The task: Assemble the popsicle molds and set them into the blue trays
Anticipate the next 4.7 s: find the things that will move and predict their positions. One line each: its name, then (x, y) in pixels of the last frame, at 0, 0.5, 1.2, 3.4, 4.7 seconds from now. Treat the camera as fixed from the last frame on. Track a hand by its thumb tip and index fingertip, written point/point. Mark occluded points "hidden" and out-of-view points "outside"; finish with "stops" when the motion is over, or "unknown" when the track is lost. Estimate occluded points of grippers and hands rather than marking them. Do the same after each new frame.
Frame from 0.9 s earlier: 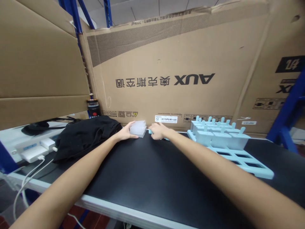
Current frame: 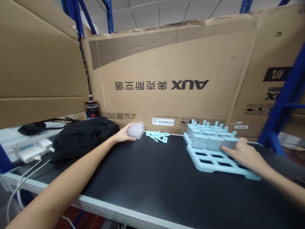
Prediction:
translucent popsicle mold: (229, 145) (244, 129) (165, 128) (175, 136) (175, 136)
blue popsicle stick lid: (232, 137) (258, 123) (160, 129) hidden hidden
left hand: (135, 139)/(135, 123) (136, 140)/(136, 122) (138, 140)/(139, 126) (156, 140)/(158, 138) (163, 148)/(165, 146)
right hand: (222, 143)/(234, 141) (235, 127)/(247, 121) (158, 133)/(164, 131) (207, 145)/(222, 152) (208, 143)/(221, 152)

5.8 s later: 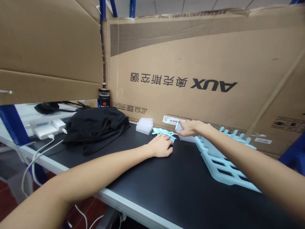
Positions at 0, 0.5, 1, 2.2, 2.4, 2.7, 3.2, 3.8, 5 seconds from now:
translucent popsicle mold: (184, 128) (176, 127) (173, 136) (186, 135) (186, 135) (195, 139) stops
translucent popsicle mold: (217, 150) (217, 150) (217, 150) (217, 150) (217, 150) (217, 150) (216, 149) (219, 146) (176, 126)
blue popsicle stick lid: (179, 127) (175, 138) hidden hidden hidden hidden hidden hidden hidden
blue popsicle stick lid: hidden hidden hidden hidden hidden hidden (220, 142) (221, 139) (172, 125)
left hand: (173, 148)/(172, 146) (173, 148)/(172, 146) (170, 145)/(166, 140) (173, 148)/(173, 145) (173, 147)/(173, 145) (176, 148)/(178, 145) (175, 143)/(174, 142) (171, 145)/(168, 144) (171, 149)/(171, 145)
right hand: (177, 132)/(181, 125) (170, 131)/(176, 126) (178, 142)/(176, 139) (189, 141)/(186, 133) (189, 140)/(187, 134) (195, 128)/(195, 125) (207, 145)/(220, 150) (210, 145)/(222, 147) (169, 130)/(174, 124)

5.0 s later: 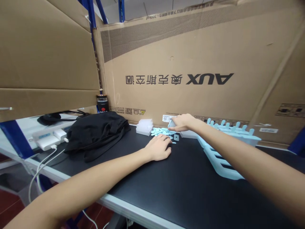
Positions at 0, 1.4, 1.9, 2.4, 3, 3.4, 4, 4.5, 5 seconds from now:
translucent popsicle mold: (175, 124) (190, 133) (190, 133) (190, 133) (190, 133) (190, 133) (190, 133) (190, 133) hidden
translucent popsicle mold: (249, 142) hidden (249, 143) (251, 142) (253, 141) (275, 130) (185, 127) (184, 127) (189, 134)
blue popsicle stick lid: (250, 135) hidden (251, 135) (254, 134) (257, 133) (288, 119) (180, 126) hidden hidden
left hand: (172, 148)/(172, 143) (179, 148)/(178, 141) (179, 149)/(180, 146) (178, 149)/(179, 147) (177, 149)/(177, 146) (176, 148)/(175, 145) (171, 141)/(167, 140) stops
right hand: (169, 128)/(174, 122) (220, 127)/(221, 119) (237, 142)/(252, 153) unknown

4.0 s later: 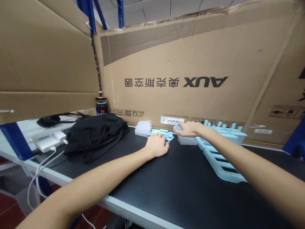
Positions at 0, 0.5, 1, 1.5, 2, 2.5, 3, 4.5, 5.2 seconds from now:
translucent popsicle mold: (182, 128) (181, 128) (186, 135) (189, 136) stops
translucent popsicle mold: (226, 141) (226, 141) (226, 141) (226, 141) (228, 140) (212, 140) (196, 140) (184, 127) (187, 131)
blue popsicle stick lid: (228, 133) (228, 133) (228, 133) (228, 133) (230, 132) (212, 135) (193, 137) hidden hidden
left hand: (169, 142)/(165, 142) (169, 142)/(165, 140) (169, 143)/(166, 141) (171, 145)/(170, 142) (171, 145)/(170, 144) (194, 124)/(189, 122) (171, 120)/(167, 121) (153, 142)/(151, 140) (161, 144)/(161, 146)
right hand: (173, 131)/(180, 126) (175, 130)/(180, 125) (186, 138)/(184, 133) (225, 134)/(234, 130) (219, 141)/(230, 147) unknown

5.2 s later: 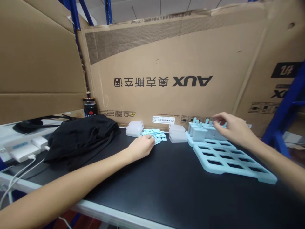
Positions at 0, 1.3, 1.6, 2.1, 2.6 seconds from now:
translucent popsicle mold: (198, 135) (201, 129) (186, 130) (171, 127) (177, 129)
blue popsicle stick lid: (200, 128) (196, 122) (181, 126) (167, 126) hidden
left hand: (152, 143)/(152, 145) (158, 146)/(159, 144) stops
right hand: (215, 123)/(213, 120) (196, 133)/(199, 131) (182, 132)/(185, 127) (165, 131)/(169, 123) (178, 134)/(176, 126)

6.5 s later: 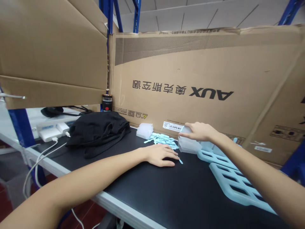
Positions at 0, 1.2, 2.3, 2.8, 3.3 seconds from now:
translucent popsicle mold: (187, 132) (190, 152) stops
translucent popsicle mold with blue stick: (234, 149) (234, 149) (231, 147) (227, 145) hidden
left hand: (175, 165)/(180, 161) (164, 156)/(165, 145) (161, 147)/(163, 148) (163, 150)/(166, 150) (163, 150)/(165, 149)
right hand: (178, 132)/(185, 127) (194, 160)/(189, 156) (213, 147)/(224, 156) (216, 145)/(229, 150) unknown

